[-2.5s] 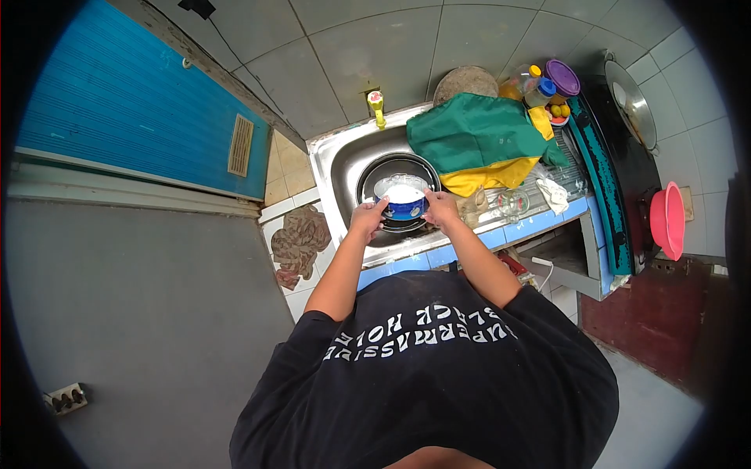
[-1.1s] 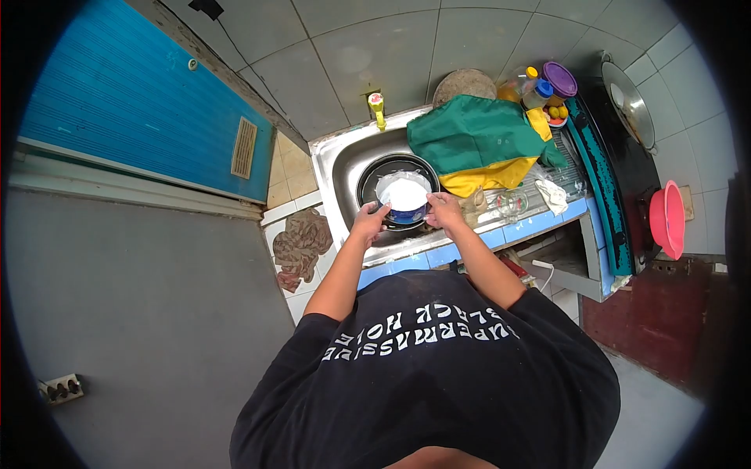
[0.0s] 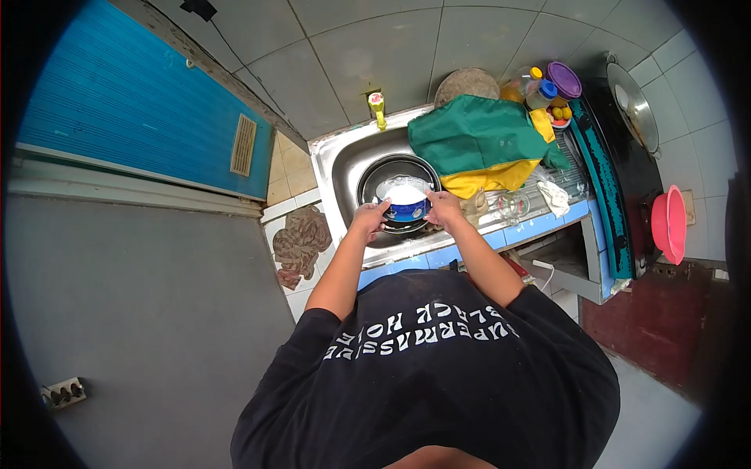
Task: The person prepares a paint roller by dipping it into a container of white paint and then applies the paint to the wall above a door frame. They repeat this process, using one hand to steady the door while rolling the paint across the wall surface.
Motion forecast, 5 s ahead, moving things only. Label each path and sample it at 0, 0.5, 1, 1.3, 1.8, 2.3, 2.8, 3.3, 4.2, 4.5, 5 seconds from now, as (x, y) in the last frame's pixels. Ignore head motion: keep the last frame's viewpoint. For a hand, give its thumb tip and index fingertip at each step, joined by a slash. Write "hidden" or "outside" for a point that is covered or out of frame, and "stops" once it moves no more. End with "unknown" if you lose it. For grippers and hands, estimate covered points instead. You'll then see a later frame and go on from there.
round blue tub of white paint: (404, 198) (406, 190) (407, 187) (405, 194) (403, 197) (404, 196) (403, 197) (408, 182) (444, 248) (446, 294) (469, 350)
left hand: (391, 198)/(385, 210) (393, 207)/(377, 197) (395, 210)/(377, 194) (393, 209)/(377, 202) (390, 202)/(379, 206) (390, 199)/(384, 210) (390, 199)/(384, 208) (395, 206)/(376, 189) (425, 268)/(410, 243) (421, 311)/(411, 282) (447, 355)/(447, 335)
right hand: (426, 188)/(428, 198) (430, 197)/(433, 191) (433, 196)/(436, 187) (430, 195)/(433, 191) (425, 190)/(428, 195) (425, 189)/(428, 194) (426, 188)/(429, 194) (436, 194)/(438, 184) (470, 266)/(473, 253) (464, 318)/(469, 304) (475, 371)/(482, 362)

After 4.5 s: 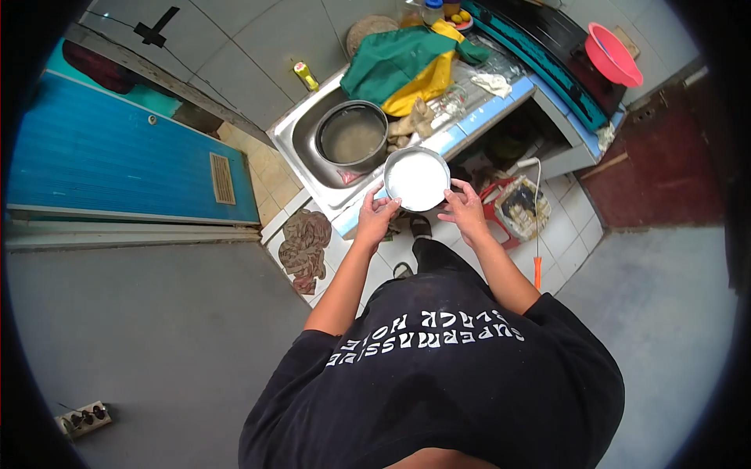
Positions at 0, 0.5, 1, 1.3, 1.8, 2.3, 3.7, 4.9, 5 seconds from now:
round blue tub of white paint: (417, 178) (477, 239) (517, 249) (520, 233) (515, 213) (515, 215) (525, 208) stops
long paint roller with orange handle: (537, 213) (537, 213) (537, 213) (537, 213) (536, 215) (547, 227) (541, 256) (531, 237) (532, 245)
left hand: (399, 201)/(383, 186) (457, 252)/(449, 234) (503, 249)/(495, 243) (509, 237)/(500, 229) (506, 215)/(500, 207) (506, 217)/(498, 210) (514, 210)/(508, 203) stops
right hand: (445, 192)/(446, 182) (495, 259)/(500, 251) (548, 285)/(550, 288) (546, 276)/(552, 277) (531, 247)/(536, 246) (540, 262)/(538, 263) (535, 302)/(534, 308) (531, 245)/(528, 245) (529, 254)/(527, 255)

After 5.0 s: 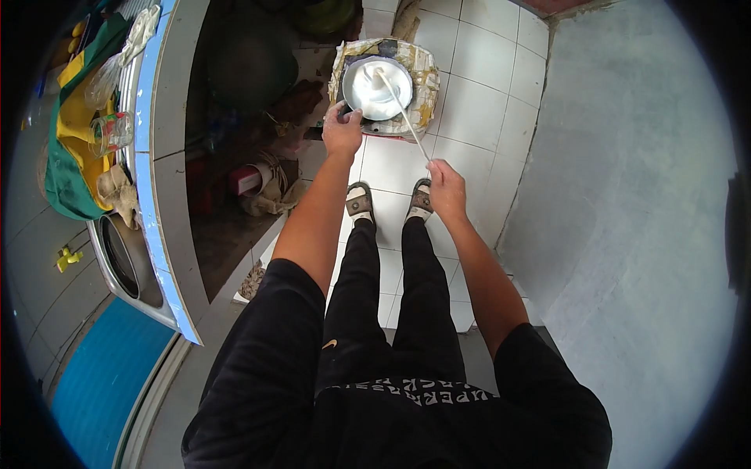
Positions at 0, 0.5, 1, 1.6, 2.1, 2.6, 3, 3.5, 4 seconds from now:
long paint roller with orange handle: (422, 150) (416, 160) (415, 136) (400, 114) (416, 117) (425, 130) (411, 154) (397, 145) (387, 135)
right hand: (431, 165)/(430, 164) (424, 174)/(424, 172) (421, 143)/(422, 144) (403, 118)/(399, 131) (419, 126)/(417, 133) (430, 140)/(430, 150) (419, 163)/(416, 170) (404, 153)/(404, 160) (394, 141)/(394, 145)

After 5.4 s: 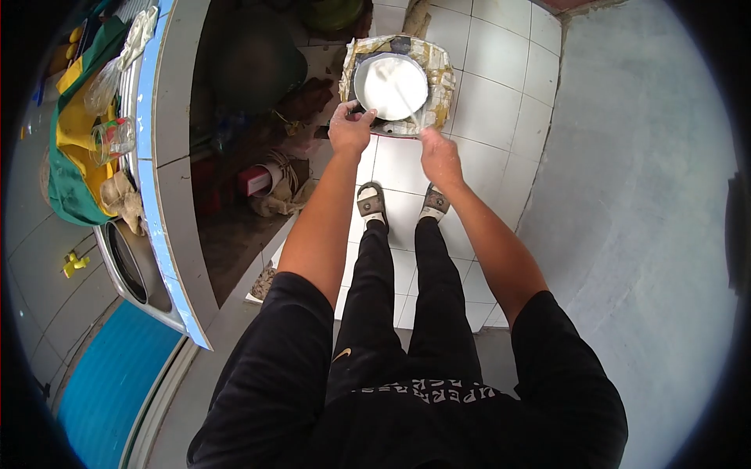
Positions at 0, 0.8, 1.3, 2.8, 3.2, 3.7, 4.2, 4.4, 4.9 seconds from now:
long paint roller with orange handle: (419, 127) (439, 136) (421, 119) (441, 118) (440, 166) (416, 136) (427, 111) (419, 144) (435, 108)
right hand: (427, 131)/(425, 136) (442, 142)/(440, 150) (426, 123)/(424, 129) (444, 125)/(444, 129) (447, 177)/(446, 180) (424, 146)/(425, 149) (433, 119)/(433, 122) (424, 151)/(425, 152) (442, 118)/(441, 119)

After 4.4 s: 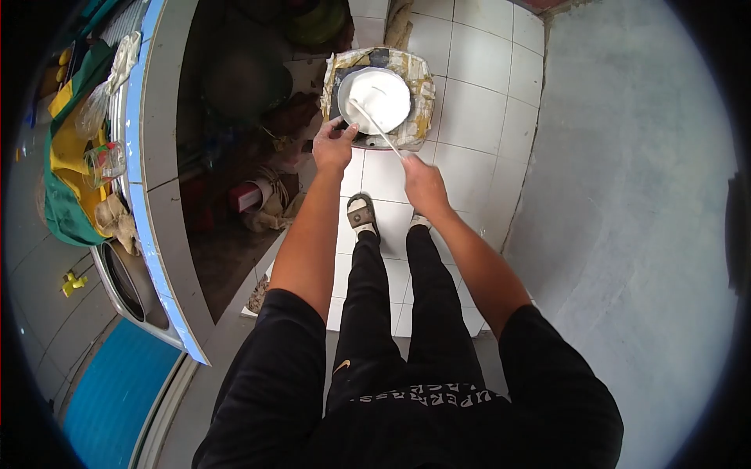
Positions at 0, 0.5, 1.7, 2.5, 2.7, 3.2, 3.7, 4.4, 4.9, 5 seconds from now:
long paint roller with orange handle: (400, 156) (414, 119) (429, 137) (394, 147) (428, 168) (408, 162) (408, 127) (396, 140) (391, 136) (398, 147)
right hand: (406, 162)/(406, 164) (422, 129)/(421, 130) (431, 145)/(431, 148) (401, 154)/(401, 156) (429, 175)/(429, 180) (412, 171)/(414, 175) (413, 134)/(413, 139) (399, 146)/(401, 151) (398, 144)/(398, 150) (406, 154)/(406, 159)

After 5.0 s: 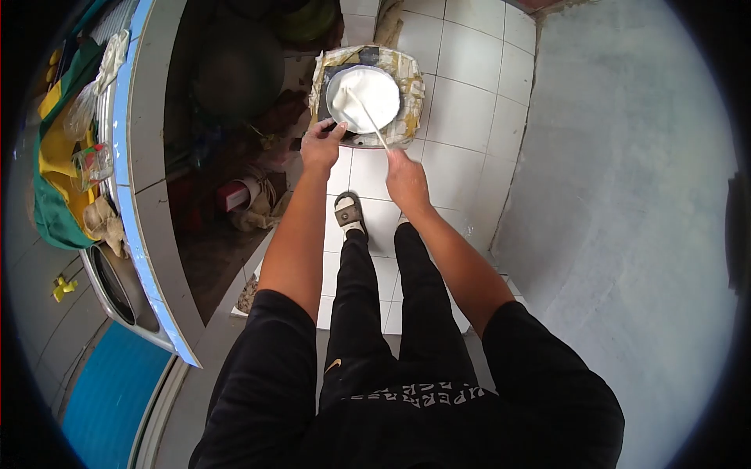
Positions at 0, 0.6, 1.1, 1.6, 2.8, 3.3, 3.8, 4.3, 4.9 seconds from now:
long paint roller with orange handle: (386, 147) (385, 127) (403, 136) (413, 159) (399, 173) (386, 132) (408, 125) (410, 171) (403, 216)
left hand: (345, 125)/(333, 123) (345, 126)/(332, 123) (347, 125)/(333, 123) (345, 125)/(332, 123) (347, 125)/(333, 123) (347, 125)/(333, 123) (348, 125)/(333, 123) (348, 125)/(333, 123) (353, 186)/(344, 184)
right hand: (394, 153)/(394, 158) (391, 135)/(392, 138) (404, 142)/(405, 144) (417, 166)/(420, 169) (401, 181)/(405, 185) (392, 140)/(391, 145) (409, 133)/(409, 137) (411, 179)/(414, 189) (402, 175)/(386, 173)

